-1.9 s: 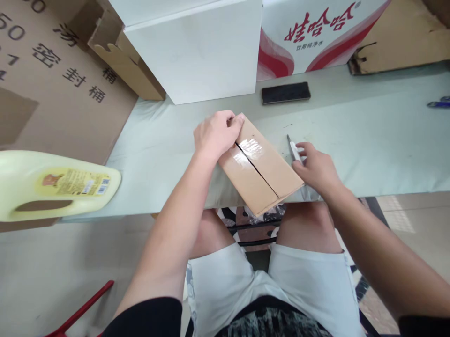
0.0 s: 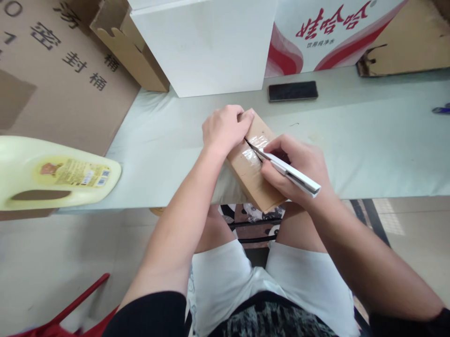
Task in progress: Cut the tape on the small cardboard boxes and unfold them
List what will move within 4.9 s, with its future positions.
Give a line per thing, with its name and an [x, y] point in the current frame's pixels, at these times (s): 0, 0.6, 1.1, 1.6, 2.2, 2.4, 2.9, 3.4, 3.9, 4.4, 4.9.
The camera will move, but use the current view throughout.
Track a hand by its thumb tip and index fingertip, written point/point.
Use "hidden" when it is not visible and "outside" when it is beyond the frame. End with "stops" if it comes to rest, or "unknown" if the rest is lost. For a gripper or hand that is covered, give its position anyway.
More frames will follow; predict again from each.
small brown cardboard box: [259, 166] [259, 165] [259, 165] [259, 165] [260, 166] [260, 164] [259, 164] [265, 165] [264, 163] [242, 172] [241, 170]
white utility knife: [287, 169] [290, 170] [289, 172] [294, 172] [295, 177] [295, 177] [311, 182] [391, 172] [304, 166] stops
left hand: [252, 110]/[244, 127] [252, 110]/[245, 127] [252, 111]/[244, 127] [252, 111]/[244, 127] [251, 111]/[245, 126] [251, 110]/[244, 126] [250, 111]/[244, 128] [251, 105]/[244, 126] [238, 104]/[243, 113] [216, 122]/[221, 122] [208, 139]/[203, 127]
right hand: [265, 164]/[267, 160] [267, 165]/[270, 161] [267, 166]/[268, 160] [269, 166]/[272, 160] [269, 169]/[274, 164] [271, 170]/[276, 166] [274, 172]/[285, 172] [374, 153]/[358, 150] [305, 169]/[293, 159] [309, 175]/[306, 163] [280, 191]/[297, 164]

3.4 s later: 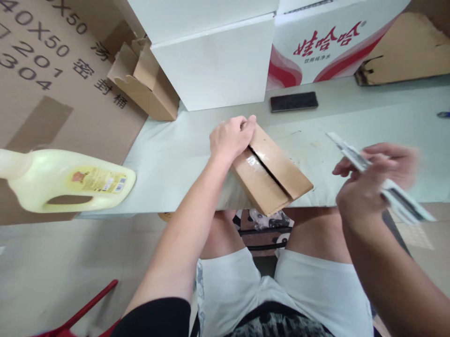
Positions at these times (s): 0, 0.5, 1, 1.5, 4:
small brown cardboard box: [268, 171] [268, 169] [247, 178] [247, 175] [260, 187]
white utility knife: [376, 175] [308, 171] [314, 158] stops
left hand: [254, 117]/[248, 135] [241, 117]/[246, 123] [222, 133]/[226, 133] [215, 149]/[210, 137] [208, 168]/[217, 170]
right hand: [368, 158]/[356, 156] [309, 175]/[297, 165] [313, 180]/[309, 169] [284, 196]/[300, 170] [294, 198]/[305, 165]

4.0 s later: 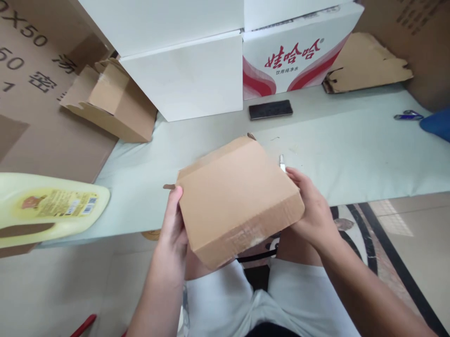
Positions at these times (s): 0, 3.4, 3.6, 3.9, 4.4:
small brown cardboard box: [238, 200] outside [418, 34] [364, 64] [364, 64]
left hand: [182, 184]/[196, 183] [228, 171]/[226, 160] [228, 171]/[225, 160] [228, 171]/[225, 160] [221, 170]/[224, 160]
right hand: [275, 207]/[282, 173] [413, 112]/[403, 113] [374, 82]/[349, 104] [318, 111]/[307, 130] [227, 167]/[224, 159]

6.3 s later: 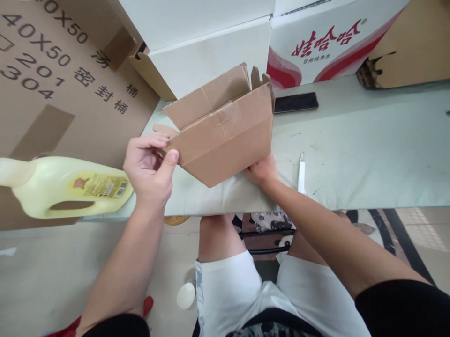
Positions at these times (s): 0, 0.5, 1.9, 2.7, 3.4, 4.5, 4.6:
small brown cardboard box: [219, 129] [212, 141] [243, 153] [247, 161] [248, 157] stops
left hand: [178, 150]/[160, 145] [172, 176]/[146, 159] [208, 163]/[208, 132] [215, 171]/[226, 159] [224, 169]/[229, 159] [241, 183]/[245, 157] [241, 184]/[244, 150]
right hand: [244, 162]/[242, 153] [265, 154]/[258, 144] [278, 162]/[288, 131] [275, 165]/[263, 152] [265, 167]/[260, 150] stops

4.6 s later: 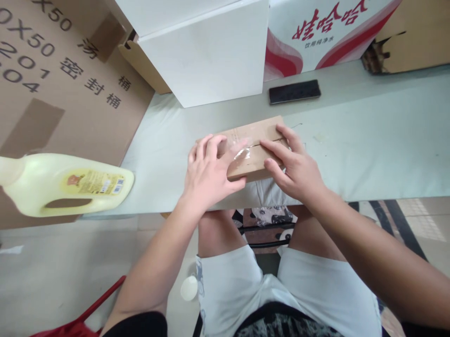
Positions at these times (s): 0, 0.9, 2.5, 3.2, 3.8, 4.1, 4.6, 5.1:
white utility knife: hidden [304, 178] [304, 178] [304, 178] [304, 178] [305, 168] [371, 168] [347, 178]
small brown cardboard box: [250, 148] [226, 148] [270, 166] [267, 171] [269, 168] [269, 168] [270, 168] [266, 171]
left hand: [241, 177]/[242, 142] [212, 175]/[191, 131] [240, 174]/[241, 180] [269, 127]/[270, 113] [261, 106]/[254, 126] unknown
right hand: [266, 160]/[259, 143] [285, 180]/[288, 153] [294, 175]/[284, 154] [288, 178]/[277, 161] [307, 164]/[301, 150] [301, 176]/[302, 159] [347, 170]/[347, 149] unknown

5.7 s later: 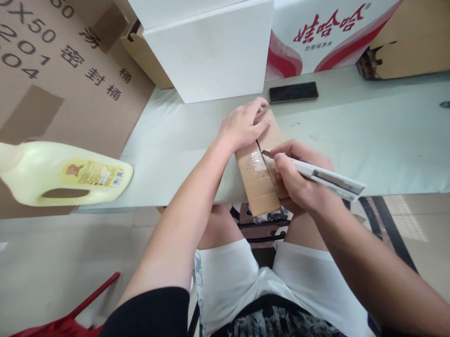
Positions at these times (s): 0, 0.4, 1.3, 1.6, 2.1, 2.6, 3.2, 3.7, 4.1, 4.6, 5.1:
white utility knife: [316, 175] [301, 177] [287, 178] [288, 184] [285, 182] [284, 188] hidden [335, 175] [336, 152] stops
small brown cardboard box: [262, 167] [263, 168] [264, 167] [264, 165] [265, 166] [266, 165] [265, 164] [267, 165] [268, 161] [273, 171] [263, 192]
left hand: [265, 117]/[269, 109] [270, 115]/[265, 115] [270, 121]/[267, 108] [268, 121]/[266, 109] [268, 121]/[266, 109] [271, 119]/[264, 119] [270, 119]/[262, 123] [265, 117]/[262, 115] [260, 106]/[253, 116] [253, 123]/[254, 124] [212, 182]/[221, 148]
right hand: [273, 155]/[270, 160] [270, 158]/[274, 157] [267, 161]/[269, 160] [268, 165]/[271, 162] [269, 167]/[272, 164] [271, 173]/[276, 171] [283, 192]/[286, 192] [320, 172]/[324, 158] [320, 168]/[328, 148] [290, 187]/[297, 162] [298, 178]/[298, 168]

